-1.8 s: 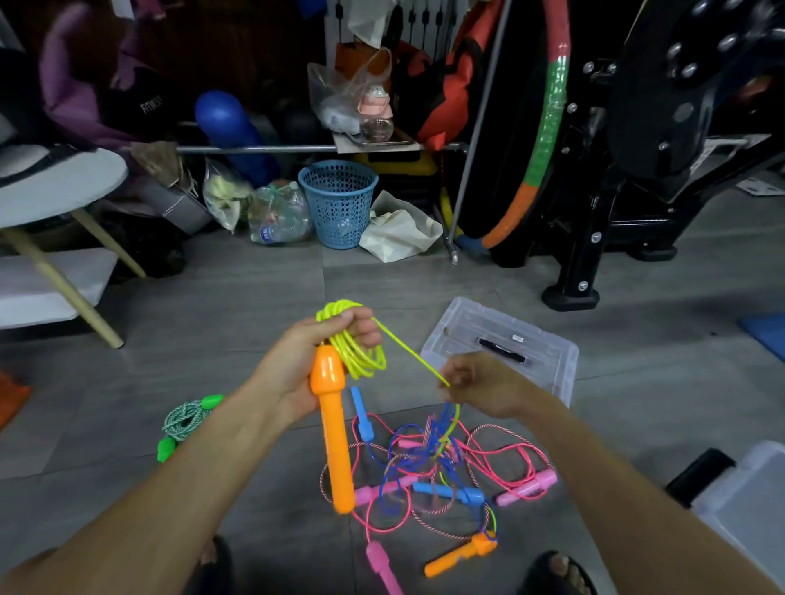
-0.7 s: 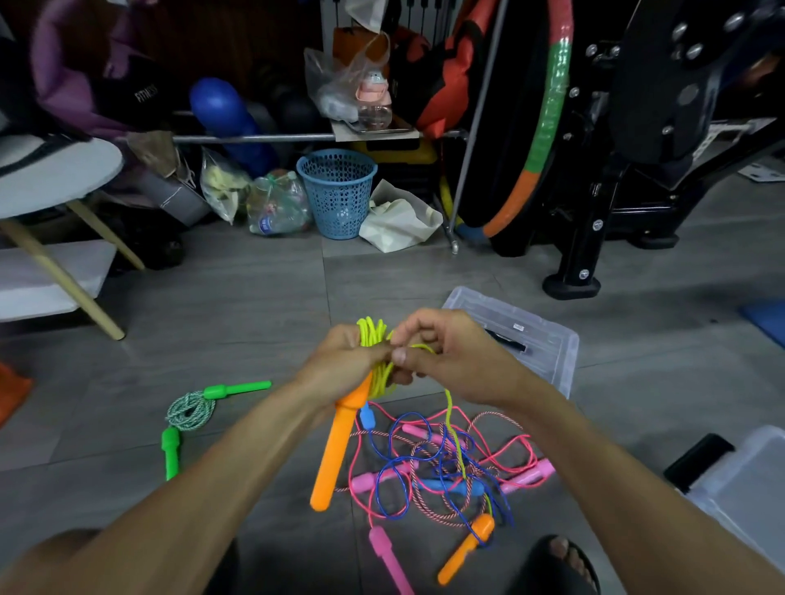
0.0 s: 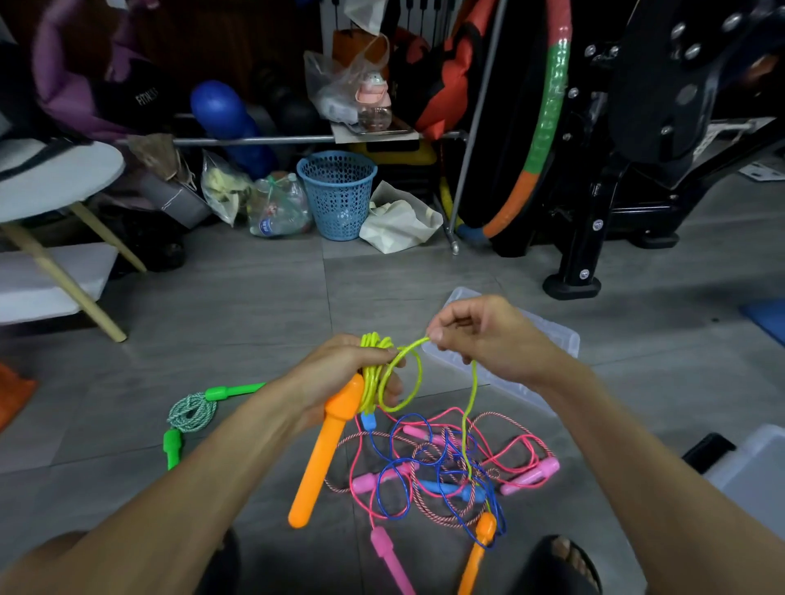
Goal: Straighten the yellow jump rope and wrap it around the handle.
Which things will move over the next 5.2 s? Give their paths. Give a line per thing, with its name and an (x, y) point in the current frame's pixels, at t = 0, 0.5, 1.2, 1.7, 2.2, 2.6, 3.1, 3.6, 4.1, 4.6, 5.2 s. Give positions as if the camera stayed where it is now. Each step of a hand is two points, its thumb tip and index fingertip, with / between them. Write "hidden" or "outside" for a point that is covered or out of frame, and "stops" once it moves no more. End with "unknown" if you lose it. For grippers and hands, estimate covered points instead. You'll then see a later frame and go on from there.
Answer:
yellow jump rope with orange handles: (374, 378) (344, 343) (350, 339) (384, 374) (374, 354) (363, 362) (358, 352) (363, 337) (368, 370) (385, 370) (388, 379)
left hand: (400, 353)/(408, 368) (341, 296)/(345, 308) (371, 327)/(378, 326) (422, 355)/(418, 371) (371, 313)/(379, 323) (379, 338)/(378, 350) (376, 317)/(390, 322) (385, 342)/(379, 348) (387, 357)/(388, 364) (387, 373)/(402, 369) (384, 409)/(395, 410)
right hand: (428, 335)/(428, 341) (473, 352)/(476, 341) (387, 370)/(395, 396) (412, 352)/(426, 331) (451, 335)/(445, 318) (477, 281)/(471, 288) (449, 339)/(443, 354) (396, 391)/(402, 358) (416, 352)/(422, 361) (445, 328)/(442, 313) (397, 378)/(393, 366)

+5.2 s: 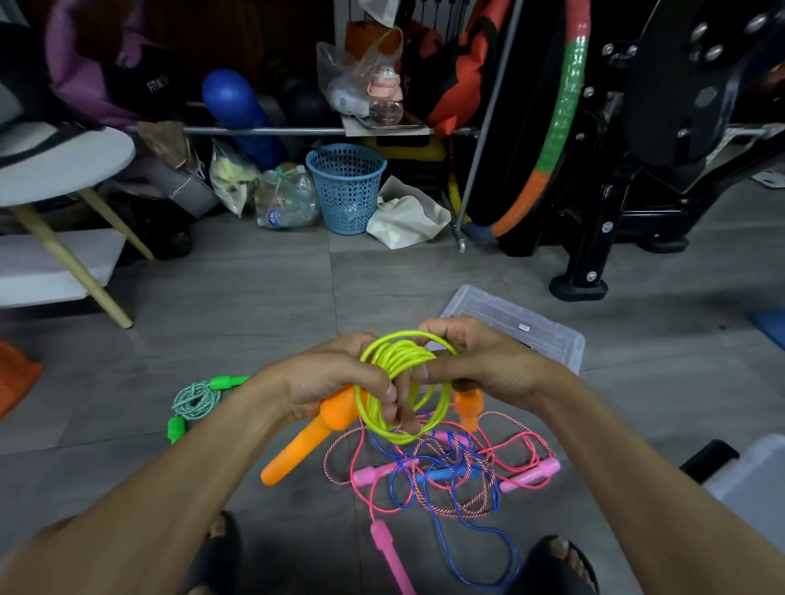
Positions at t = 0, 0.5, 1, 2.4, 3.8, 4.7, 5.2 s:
yellow jump rope with orange handles: (399, 374) (408, 366) (398, 378) (415, 383) (375, 352) (378, 341) (434, 346)
left hand: (395, 404)/(406, 405) (402, 363)/(406, 350) (380, 346)/(385, 357) (411, 363)/(406, 366) (360, 334)/(356, 350) (355, 327)/(356, 343) (418, 339)/(425, 352)
right hand: (408, 374)/(403, 361) (409, 344)/(403, 334) (466, 349)/(445, 340) (429, 326)/(424, 340) (443, 333)/(445, 346) (500, 319)/(501, 309) (468, 315)/(463, 309)

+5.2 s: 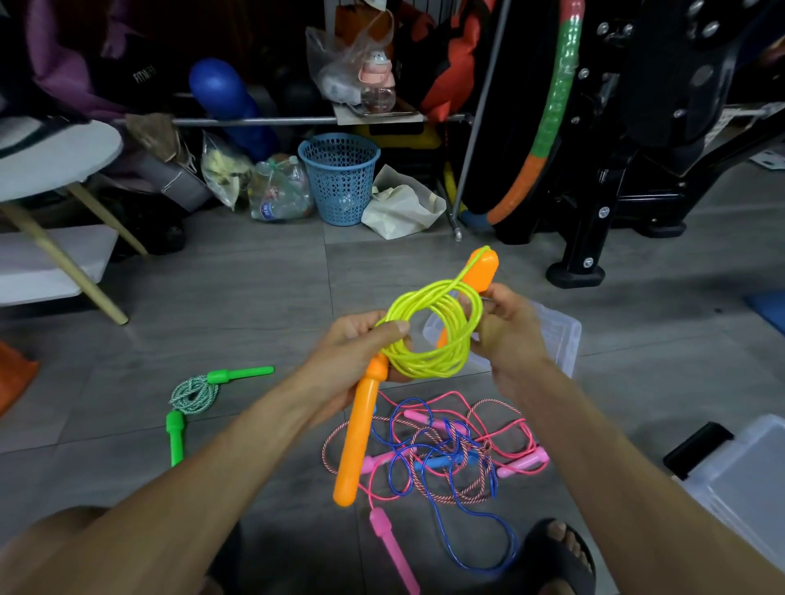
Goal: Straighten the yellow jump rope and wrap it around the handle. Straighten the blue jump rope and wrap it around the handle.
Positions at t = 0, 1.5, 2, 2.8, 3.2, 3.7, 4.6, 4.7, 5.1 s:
yellow jump rope with orange handles: (426, 334) (423, 338) (429, 340) (379, 317) (382, 312) (402, 328) (219, 398) (217, 412) (212, 436)
left hand: (408, 327)/(415, 339) (408, 344)/(411, 326) (424, 345)/(414, 338) (371, 307)/(364, 309) (364, 300)/(363, 308) (381, 321)/(381, 321) (216, 407)/(198, 409) (217, 426)/(199, 428) (214, 465)/(199, 461)
right hand: (460, 302)/(454, 296) (443, 315)/(453, 268) (476, 298)/(467, 277) (417, 372)/(431, 325) (499, 333)/(489, 321) (438, 329)/(423, 320) (232, 390)/(232, 391) (228, 404)/(229, 403) (216, 423)/(226, 415)

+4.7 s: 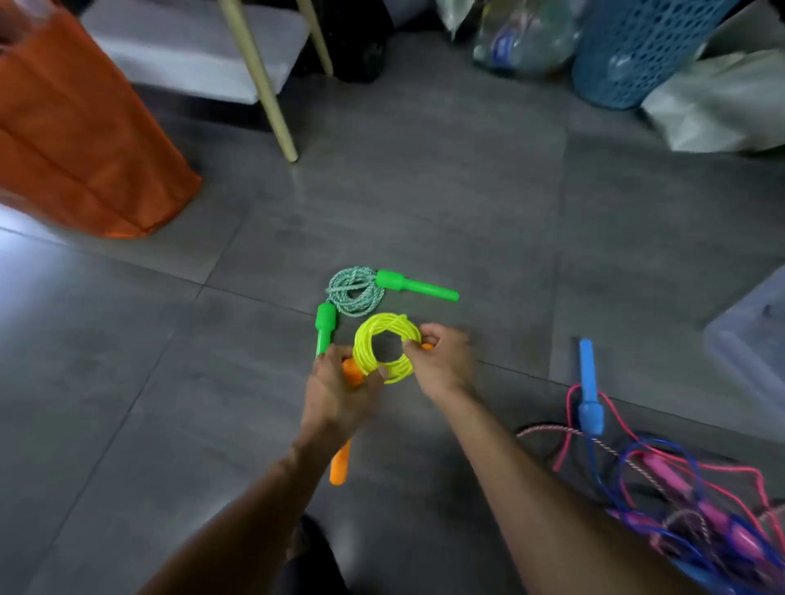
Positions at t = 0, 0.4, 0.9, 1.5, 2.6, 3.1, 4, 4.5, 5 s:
yellow jump rope with orange handles: (386, 348) (352, 365) outside stops
blue jump rope: (669, 509) (669, 509) (669, 509) (594, 514) outside outside outside outside outside
left hand: (383, 370)/(358, 360) (357, 403)/(340, 388) (441, 442)/(425, 411) (556, 425)/(577, 404) unknown
right hand: (404, 344)/(405, 342) (371, 350)/(382, 340) (480, 356)/(494, 338) (618, 406)/(620, 391) outside unknown

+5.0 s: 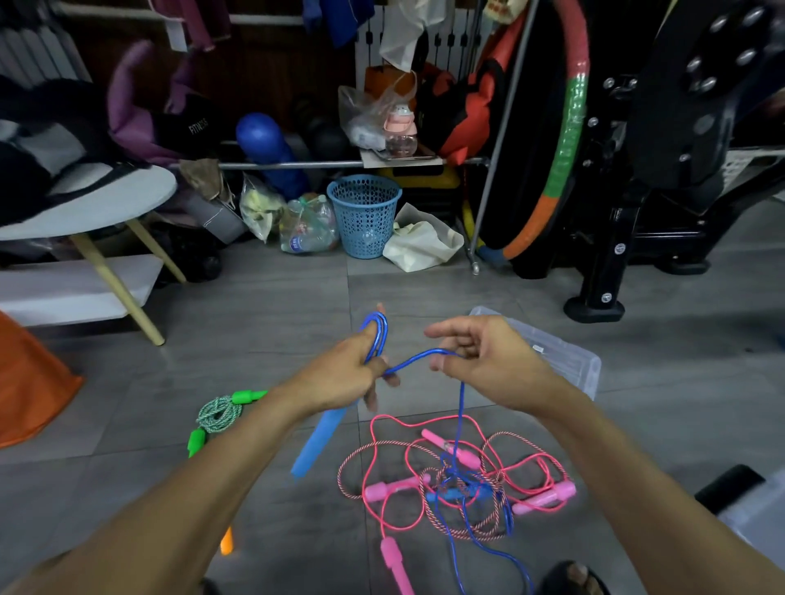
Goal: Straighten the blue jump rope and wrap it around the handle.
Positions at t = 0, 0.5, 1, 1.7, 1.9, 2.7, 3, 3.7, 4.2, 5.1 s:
blue jump rope: (374, 352) (376, 358) (330, 332) (390, 385) (397, 386) (350, 342) (342, 339) (372, 367) (359, 384) (341, 340)
left hand: (392, 359)/(398, 319) (406, 347)/(436, 327) (330, 293)/(331, 288) (410, 360)/(423, 368) (421, 360)/(432, 379) (349, 303)/(363, 309) (346, 299)/(369, 289) (391, 375)/(381, 395) (392, 385)/(384, 403) (358, 322)/(352, 300)
right hand: (431, 361)/(420, 335) (430, 331)/(452, 326) (435, 344)/(439, 364) (421, 341)/(423, 351) (439, 350)/(431, 318) (457, 360)/(458, 374) (454, 358)/(453, 367) (418, 377)/(411, 370) (469, 341)/(460, 345) (434, 400)/(431, 399)

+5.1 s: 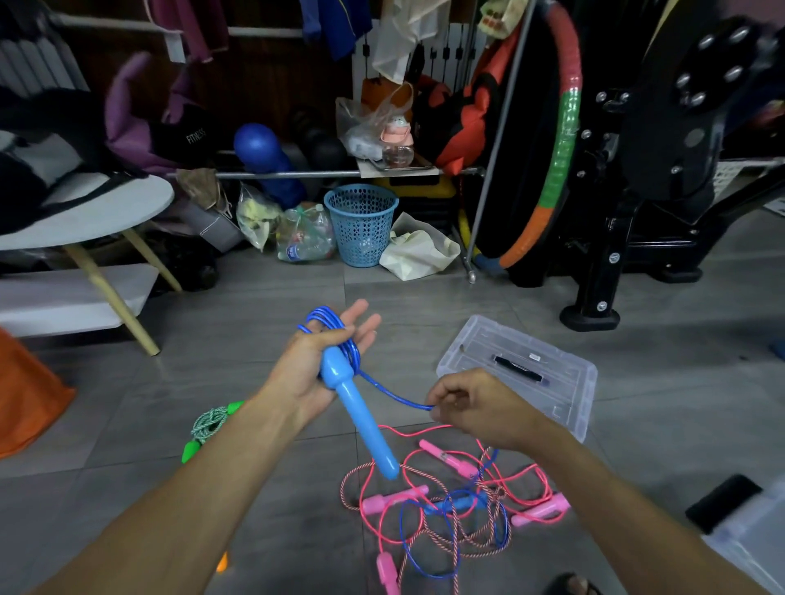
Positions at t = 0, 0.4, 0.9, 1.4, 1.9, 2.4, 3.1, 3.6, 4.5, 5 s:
blue jump rope: (340, 353) (384, 380) (402, 409) (342, 351) (374, 368) (394, 404) (343, 351) (354, 350) (351, 354) (358, 360)
left hand: (356, 334)/(350, 313) (411, 379)/(412, 384) (438, 402)/(462, 393) (334, 303)/(361, 293) (400, 356)/(409, 334) (415, 403)/(428, 397) (345, 306)/(365, 295) (369, 322)/(370, 309) (351, 305)/(372, 309) (361, 310)/(382, 299)
right hand: (433, 413)/(430, 413) (442, 386)/(428, 372) (459, 338)/(473, 342) (485, 347)/(489, 345) (405, 417)/(406, 420) (445, 364)/(445, 367) (482, 408)/(481, 398) (422, 405)/(432, 425) (489, 395)/(486, 390) (460, 379)/(456, 395)

